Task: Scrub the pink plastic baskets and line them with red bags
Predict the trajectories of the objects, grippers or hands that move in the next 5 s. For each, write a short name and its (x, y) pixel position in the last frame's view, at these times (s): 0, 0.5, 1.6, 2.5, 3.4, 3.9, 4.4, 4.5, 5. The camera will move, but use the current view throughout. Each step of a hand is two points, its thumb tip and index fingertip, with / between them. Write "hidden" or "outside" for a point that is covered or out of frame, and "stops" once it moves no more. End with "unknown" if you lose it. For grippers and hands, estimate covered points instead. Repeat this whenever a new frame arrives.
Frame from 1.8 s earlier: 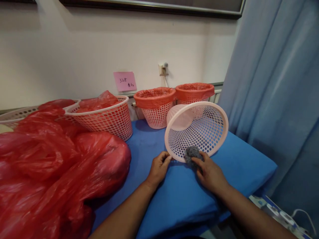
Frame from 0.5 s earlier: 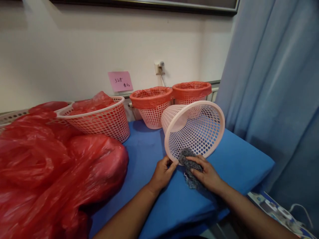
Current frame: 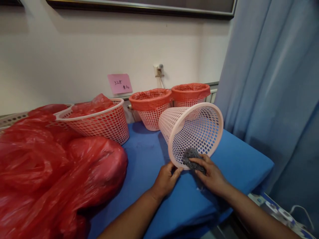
pink plastic basket: (191, 133) (194, 132) (192, 133) (194, 134) (189, 135) (184, 128) (188, 130) (189, 131) (188, 126)
gray scrubbing cloth: (193, 162) (190, 160) (187, 168) (216, 145) (214, 108) (204, 172) (195, 181) (206, 149) (165, 142)
left hand: (181, 168)/(183, 165) (182, 167)/(182, 164) (179, 167)/(179, 163) (175, 162)/(173, 165) (173, 163)/(173, 162) (173, 158)/(172, 156) (173, 160)/(174, 161) (171, 159)/(173, 163) (159, 153)/(168, 155)
right hand: (198, 168)/(191, 159) (195, 166)/(189, 155) (192, 170)/(184, 159) (217, 159)/(210, 148) (215, 115)/(216, 102) (205, 160)/(200, 157) (196, 166)/(190, 157) (208, 143)/(207, 132) (177, 154)/(167, 150)

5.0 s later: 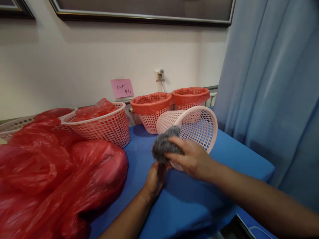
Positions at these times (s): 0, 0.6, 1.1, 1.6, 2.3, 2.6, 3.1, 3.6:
pink plastic basket: (188, 130) (184, 136) (183, 137) (184, 133) (183, 133) (185, 132) (188, 137) (190, 135)
gray scrubbing cloth: (165, 145) (209, 148) (212, 113) (151, 151) (207, 166) (197, 192) (231, 120) (165, 165)
left hand: (160, 157)/(169, 158) (167, 157)/(167, 157) (168, 158)/(166, 161) (167, 159)/(165, 159) (169, 159)/(167, 162) (171, 159)/(169, 161) (165, 157)/(172, 163) (152, 155)/(168, 158)
right hand: (178, 157)/(168, 153) (219, 155)/(215, 157) (211, 116)/(210, 105) (159, 164)/(153, 161) (209, 159)/(209, 154) (194, 180)/(192, 178) (233, 120)/(242, 107) (180, 172)/(164, 170)

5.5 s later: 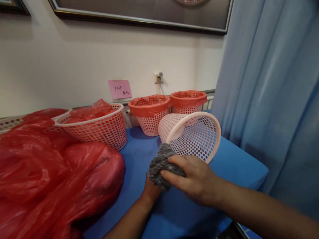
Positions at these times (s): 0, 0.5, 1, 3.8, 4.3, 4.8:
pink plastic basket: (189, 136) (185, 140) (187, 137) (163, 155) stops
gray scrubbing cloth: (163, 167) (221, 134) hidden (227, 190) stops
red plastic bag: hidden hidden hidden outside (89, 222) (150, 210)
left hand: (169, 165)/(166, 161) (170, 166)/(167, 169) (173, 165)/(169, 168) outside outside outside
right hand: (178, 176)/(164, 170) (221, 133)/(220, 126) unknown

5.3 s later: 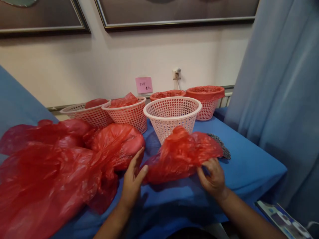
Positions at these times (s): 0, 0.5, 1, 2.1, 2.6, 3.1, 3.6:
red plastic bag: (180, 155) (175, 157) (171, 159) (171, 166) (183, 159) (179, 158) (179, 166)
right hand: (200, 166)/(199, 168) (189, 156)/(188, 146) (204, 146)/(204, 147) (222, 150)/(222, 148) (230, 151)/(228, 144) (194, 161)/(190, 149) (202, 155)/(199, 154)

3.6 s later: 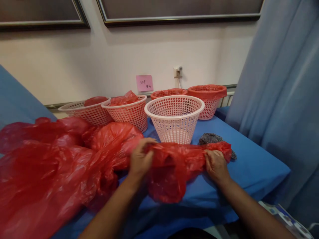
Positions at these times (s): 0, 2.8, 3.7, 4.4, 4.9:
red plastic bag: (180, 166) (164, 102) (172, 96) (175, 95) (174, 101)
left hand: (155, 146)/(157, 144) (177, 73)/(181, 67) (141, 108)/(145, 107) (146, 112)/(153, 111) (144, 126)/(146, 127)
right hand: (204, 154)/(201, 154) (197, 89)/(197, 84) (208, 101)/(205, 101) (209, 116)/(203, 112) (205, 122)/(199, 118)

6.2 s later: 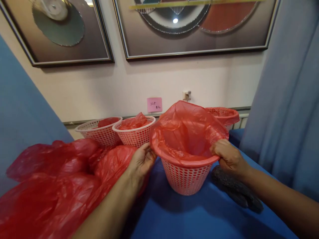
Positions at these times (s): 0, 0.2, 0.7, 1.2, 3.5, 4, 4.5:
pink plastic basket: (186, 163) (191, 168) (192, 167) (193, 166) (189, 172) (189, 169) (186, 170)
red plastic bag: (187, 135) (189, 136) (193, 138) (192, 141) (190, 152) (187, 150) (186, 150)
right hand: (219, 152)/(215, 159) (221, 147)/(220, 156) (221, 147)/(224, 156) (225, 151)/(224, 157) (220, 144)/(214, 135) (202, 168)/(195, 156) (202, 171)/(195, 158)

